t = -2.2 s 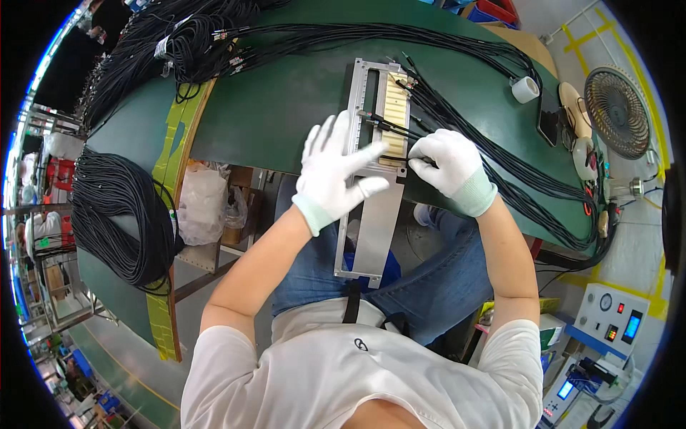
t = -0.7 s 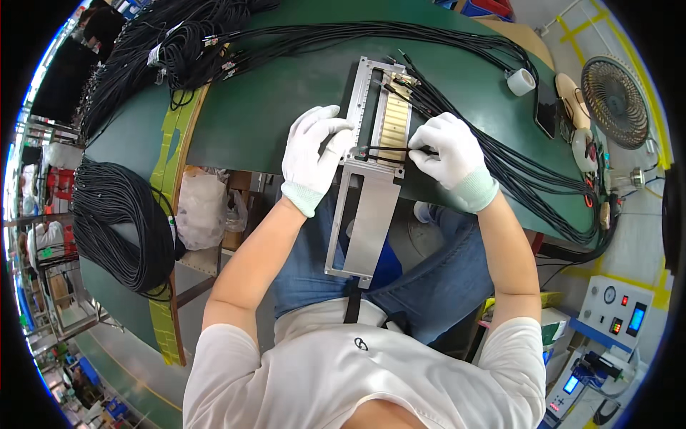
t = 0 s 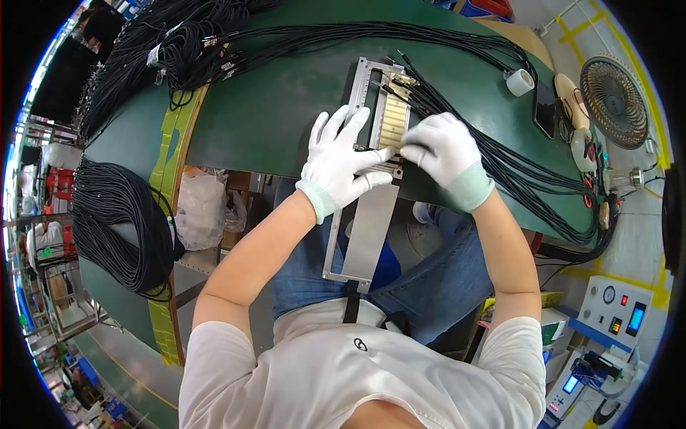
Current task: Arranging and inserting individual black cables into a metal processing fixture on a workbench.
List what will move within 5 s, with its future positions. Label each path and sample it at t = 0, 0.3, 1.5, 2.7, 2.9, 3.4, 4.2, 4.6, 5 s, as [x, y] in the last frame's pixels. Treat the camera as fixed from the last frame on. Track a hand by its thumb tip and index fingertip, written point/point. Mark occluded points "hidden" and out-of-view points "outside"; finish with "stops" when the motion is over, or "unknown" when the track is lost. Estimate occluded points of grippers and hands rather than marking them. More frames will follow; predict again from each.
black cable: hidden [403, 110] [397, 144] [395, 150] stops
black cable: hidden hidden hidden [416, 109] [413, 109] [383, 133] [391, 137] stops
left hand: [386, 177]/[388, 152] [378, 153]/[375, 142] [346, 130]/[346, 123] [382, 145]/[381, 135] [374, 130]/[366, 125] [377, 139]/[370, 134] [354, 118]/[354, 115] [376, 135]/[378, 119] [345, 112]/[357, 111]
right hand: [407, 148]/[414, 136] [429, 121]/[434, 116] [418, 147]/[421, 145] [414, 122]/[420, 115] [413, 118]/[419, 112] [387, 140]/[392, 133] [406, 140]/[408, 134] [397, 146]/[400, 139] [403, 138]/[402, 131]

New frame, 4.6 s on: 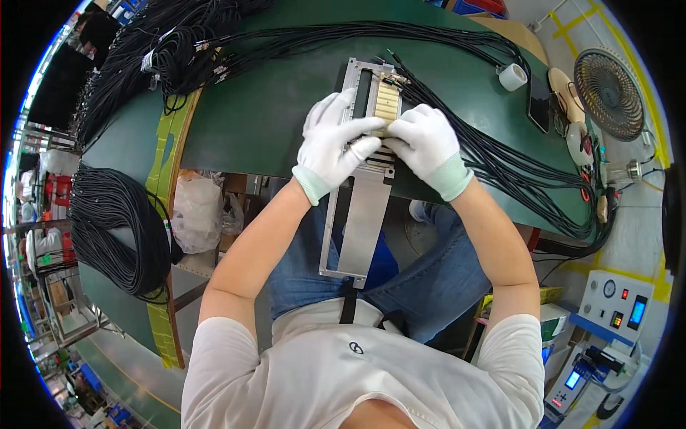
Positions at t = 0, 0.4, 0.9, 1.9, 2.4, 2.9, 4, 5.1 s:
black cable: hidden hidden hidden [376, 127] [379, 121] [383, 128] [388, 133] [388, 133]
black cable: hidden hidden hidden hidden hidden hidden [402, 93] [393, 123]
left hand: [367, 134]/[369, 117] [335, 112]/[347, 111] [339, 114]/[349, 115] [360, 129]/[355, 124] [344, 119]/[341, 116] [336, 112]/[339, 107] [367, 127]/[367, 114] [343, 107]/[342, 109]
right hand: [389, 144]/[391, 137] [394, 136]/[394, 128] [390, 140]/[393, 134] [377, 139]/[385, 126] [401, 130]/[400, 121] [401, 131]/[403, 128] [418, 106]/[423, 101] [413, 126]/[416, 124]

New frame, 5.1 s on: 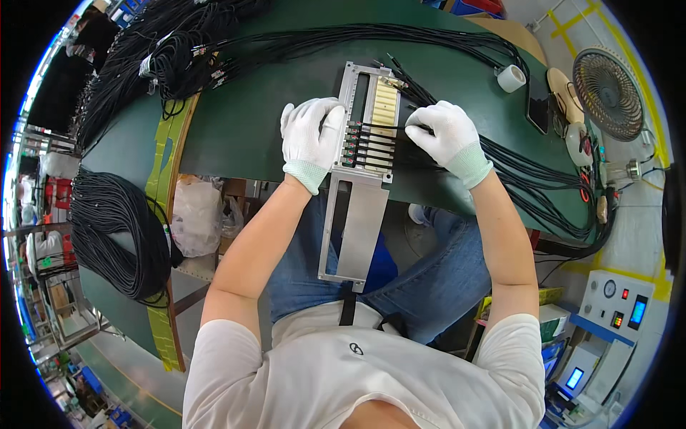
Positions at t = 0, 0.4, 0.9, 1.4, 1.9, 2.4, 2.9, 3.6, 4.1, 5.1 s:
black cable: hidden hidden [396, 102] [373, 114] [389, 119] [390, 117] [389, 118] [391, 125] stops
black cable: hidden hidden hidden hidden hidden hidden hidden [418, 99] [395, 108] [388, 105]
left hand: [340, 111]/[340, 112] [381, 152]/[380, 130] [357, 115]/[354, 107] [355, 113]/[348, 115] [341, 104]/[334, 104] [344, 107]/[345, 101] [355, 111]/[360, 100] [376, 135]/[382, 120] [350, 101]/[347, 99] [347, 109]/[345, 106]
right hand: [411, 129]/[414, 128] [402, 128]/[408, 122] [424, 109]/[429, 104] [383, 133]/[385, 115] [411, 123]/[413, 121] [411, 116]/[414, 114] [406, 118]/[410, 118] [430, 101]/[436, 97] [422, 115]/[422, 108] [401, 112]/[408, 105]

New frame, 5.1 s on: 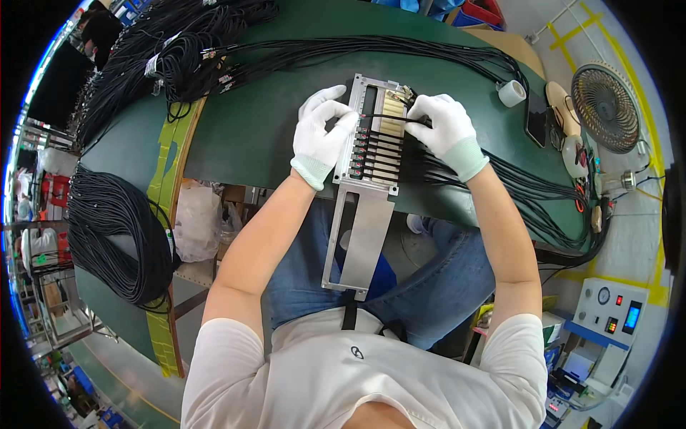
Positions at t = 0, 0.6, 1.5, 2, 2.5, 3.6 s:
left hand: [353, 121]/[351, 118] [348, 113]/[347, 108] [369, 123]/[373, 110] [361, 119]/[354, 116] [351, 109]/[349, 106] [385, 141]/[389, 125]
right hand: [405, 125]/[412, 119] [406, 127]/[409, 123] [408, 133]/[409, 124] [406, 133]/[407, 123] [408, 123]/[407, 117] [432, 118]/[438, 111]

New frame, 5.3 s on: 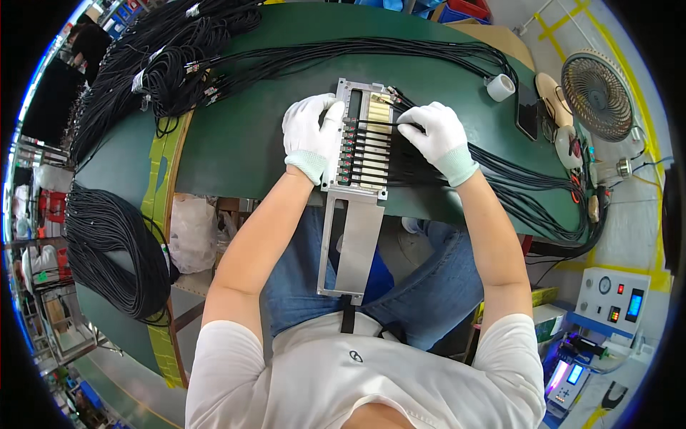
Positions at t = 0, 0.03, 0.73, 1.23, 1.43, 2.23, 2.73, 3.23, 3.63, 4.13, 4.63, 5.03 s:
black cable: [386, 123] [386, 123] [392, 130] [401, 143] stops
black cable: hidden hidden hidden [379, 116] [369, 114] [382, 114] [382, 119] [393, 122] [402, 136] stops
black cable: hidden hidden hidden hidden hidden hidden hidden [416, 110] [424, 104] [402, 123] [395, 123] [405, 115]
left hand: [339, 106]/[334, 105] [338, 106]/[334, 105] [378, 141]/[378, 124] [356, 113]/[353, 106] [356, 114]/[350, 111] [338, 103]/[337, 100] [352, 111]/[352, 102] [374, 131]/[377, 118] [389, 140]/[391, 128] [393, 120]/[386, 114] [389, 126]/[380, 124] [368, 104]/[361, 107]
right hand: [403, 127]/[404, 123] [402, 127]/[404, 123] [408, 113]/[417, 104] [388, 121]/[391, 111] [370, 124]/[371, 113] [401, 119]/[402, 114] [394, 121]/[395, 116] [426, 113]/[430, 109] [434, 112]/[437, 107] [394, 131]/[397, 120] [391, 136]/[397, 124] [411, 126]/[417, 114]

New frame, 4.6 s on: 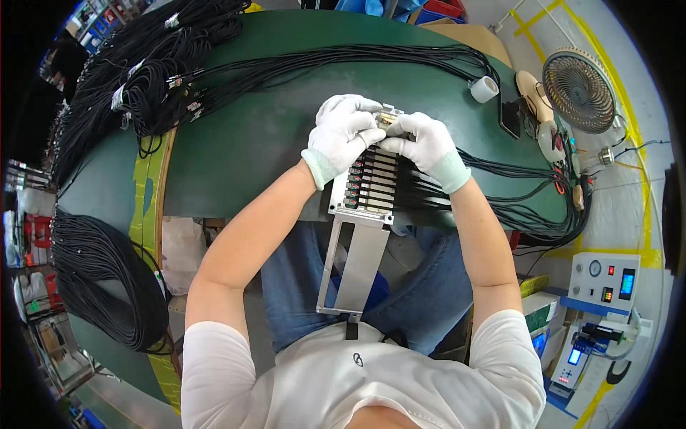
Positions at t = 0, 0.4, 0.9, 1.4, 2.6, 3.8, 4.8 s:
black cable: hidden hidden hidden hidden hidden [410, 124] [396, 114]
left hand: [381, 136]/[371, 133] [358, 114]/[351, 117] [350, 112]/[346, 111] [375, 136]/[375, 122] [361, 123]/[355, 119] [384, 148]/[386, 129] [357, 115]/[352, 114]
right hand: [383, 146]/[388, 133] [402, 134]/[407, 122] [403, 135]/[404, 131] [398, 137]/[402, 134] [402, 137]/[404, 129] [414, 132]/[420, 125] [404, 124]/[407, 118]

